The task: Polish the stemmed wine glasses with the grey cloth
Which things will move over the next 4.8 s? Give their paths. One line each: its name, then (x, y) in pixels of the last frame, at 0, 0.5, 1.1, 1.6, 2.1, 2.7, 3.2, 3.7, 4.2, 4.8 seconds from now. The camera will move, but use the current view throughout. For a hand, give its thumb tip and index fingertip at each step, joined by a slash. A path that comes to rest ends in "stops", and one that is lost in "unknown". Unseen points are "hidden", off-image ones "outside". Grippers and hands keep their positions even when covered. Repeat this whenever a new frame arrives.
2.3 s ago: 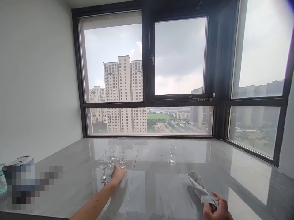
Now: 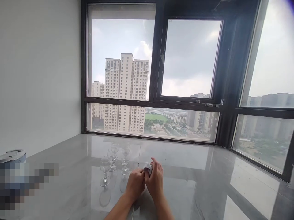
grey cloth: (148, 167) (168, 169) (170, 166) (156, 175) (157, 170) (154, 173) (159, 170) (175, 177) (171, 172) (155, 164)
stemmed wine glass: (147, 170) (152, 171) (150, 169) (149, 176) (152, 171) (148, 166) (156, 170) (178, 166) (179, 163) (179, 163)
stemmed wine glass: (124, 165) (124, 165) (124, 165) (124, 165) (124, 165) (124, 165) (124, 165) (126, 164) (138, 156) (141, 164)
left hand: (144, 176)/(148, 179) (146, 174)/(147, 179) (141, 173)/(144, 175) (140, 177)/(143, 180) (147, 176)/(148, 181) (145, 173)/(145, 178) (139, 167)/(140, 175) (128, 165)/(122, 159) (135, 166)/(135, 158) (133, 169)/(137, 160)
right hand: (148, 167)/(151, 158) (169, 163)/(177, 163) (172, 162)/(184, 165) (158, 176)/(160, 163) (160, 165)/(162, 156) (152, 168)/(159, 157) (156, 162)/(168, 155) (174, 160)/(189, 158) (170, 171)/(177, 164) (160, 165)/(161, 169)

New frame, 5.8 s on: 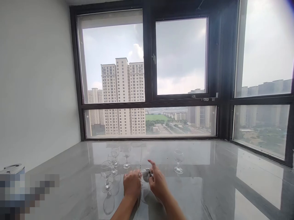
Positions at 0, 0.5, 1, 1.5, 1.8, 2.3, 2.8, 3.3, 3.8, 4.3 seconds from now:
grey cloth: (147, 175) (141, 174) (155, 167) (142, 175) (144, 173) (147, 171) (149, 186) stops
stemmed wine glass: (145, 174) (141, 174) (152, 169) (140, 162) (145, 168) (150, 172) (147, 166) (167, 162) (179, 160) (180, 160)
stemmed wine glass: (106, 178) (106, 178) (106, 178) (106, 178) (106, 178) (106, 178) (106, 178) (106, 178) (106, 178) (115, 172)
left hand: (138, 173)/(139, 176) (133, 176)/(136, 177) (145, 175)/(149, 173) (141, 166)/(143, 170) (141, 175)/(145, 178) (145, 178)/(148, 181) (142, 168)/(143, 170) (138, 172)/(140, 170) (106, 176)/(94, 175) (122, 177)/(119, 175)
right hand: (152, 178)/(148, 160) (149, 184)/(145, 163) (161, 166)/(164, 157) (148, 170)/(151, 160) (151, 167)/(155, 158) (155, 172)/(152, 160) (147, 168)/(156, 158) (164, 162)/(182, 158) (175, 160)/(190, 160) (177, 162)/(191, 161)

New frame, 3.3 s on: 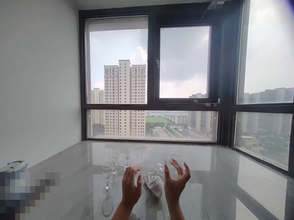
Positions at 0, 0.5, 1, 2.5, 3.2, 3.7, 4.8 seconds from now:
grey cloth: (154, 185) (154, 185) (154, 185) (153, 183) (153, 179) (152, 175) (158, 171)
stemmed wine glass: (169, 166) (181, 165) (181, 165) (181, 173) stops
stemmed wine glass: (106, 178) (106, 178) (117, 173) (146, 183) (147, 178) (146, 176) (145, 173)
left hand: (139, 175)/(141, 173) (107, 177)/(95, 175) (123, 179)/(120, 177) (136, 184)/(144, 175) (143, 183)/(144, 173) (143, 183)/(144, 174) (142, 180)/(141, 172)
right hand: (166, 166)/(184, 163) (177, 165)/(193, 166) (179, 167)/(193, 167) (152, 183)/(149, 170) unknown

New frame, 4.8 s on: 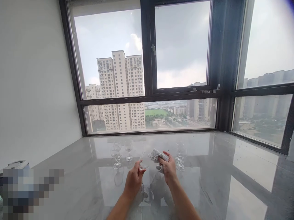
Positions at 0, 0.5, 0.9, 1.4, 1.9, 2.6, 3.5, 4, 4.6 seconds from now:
grey cloth: (158, 159) (156, 159) (148, 171) (148, 171) (150, 172) (150, 173) (144, 155) (148, 161) (148, 166)
stemmed wine glass: (146, 161) (144, 162) (144, 163) (184, 162) (188, 164) (187, 166) stops
stemmed wine glass: (116, 156) (116, 156) (116, 156) (116, 156) (116, 156) (116, 156) (131, 156) (142, 164) (142, 170)
left hand: (144, 168)/(143, 161) (141, 166)/(139, 159) (139, 165)/(136, 157) (143, 169)/(142, 159) (146, 173)/(145, 164) (144, 172)/(145, 167) (130, 164)/(131, 157) (137, 169)/(138, 161) (138, 172)/(140, 165)
right hand: (157, 156)/(161, 151) (156, 155)/(159, 152) (142, 168)/(149, 151) (179, 160)/(196, 153) (178, 163)/(195, 158) (179, 170)/(197, 163) (147, 158)/(148, 148) (153, 165)/(149, 151) (152, 167)/(149, 158)

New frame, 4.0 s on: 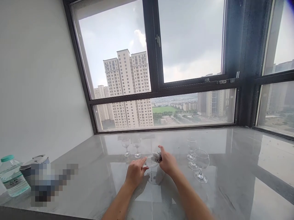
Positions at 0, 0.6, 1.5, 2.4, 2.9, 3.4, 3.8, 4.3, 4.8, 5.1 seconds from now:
grey cloth: (157, 158) (158, 164) (155, 159) (153, 159) (148, 179) (148, 179) (158, 169) (148, 178) stops
stemmed wine glass: (151, 161) (152, 167) (151, 161) (147, 153) (142, 159) (159, 155) (160, 149) (176, 147) stops
left hand: (146, 166)/(148, 158) (148, 169)/(149, 162) (147, 166)/(148, 165) (144, 159)/(145, 155) (134, 157)/(132, 150) (155, 176)/(149, 156) (152, 175)/(153, 172) (137, 158)/(140, 160) (137, 158)/(139, 159) (136, 157)/(138, 159)
right hand: (163, 162)/(158, 148) (162, 164)/(159, 155) (159, 159)/(155, 149) (154, 156)/(155, 150) (145, 164)/(149, 148) (156, 152)/(166, 142) (167, 141)/(167, 140) (168, 141)/(176, 136) (168, 144)/(173, 135) (147, 166)/(147, 156)

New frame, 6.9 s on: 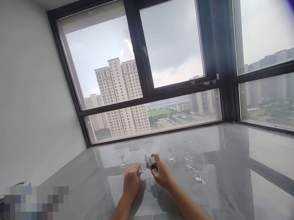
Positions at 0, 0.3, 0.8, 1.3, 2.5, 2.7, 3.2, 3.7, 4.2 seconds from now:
grey cloth: (151, 163) (151, 161) (155, 171) (158, 163) (156, 171) (154, 163) (154, 171) (153, 166) (151, 169)
stemmed wine glass: (144, 167) (148, 172) (147, 168) (154, 172) (151, 171) (149, 167) (151, 170) stops
left hand: (139, 173)/(142, 164) (140, 175)/(148, 167) (139, 169)/(142, 162) (146, 175)/(153, 171) (139, 174)/(147, 169) (140, 172)/(146, 166) (141, 174)/(148, 168) stops
right hand: (155, 169)/(152, 157) (153, 166)/(151, 156) (152, 164)/(153, 159) (155, 167)/(156, 159) (158, 175)/(155, 159) (156, 164)/(157, 149) (157, 171)/(155, 157) (156, 166)/(152, 152) (154, 163)/(155, 153)

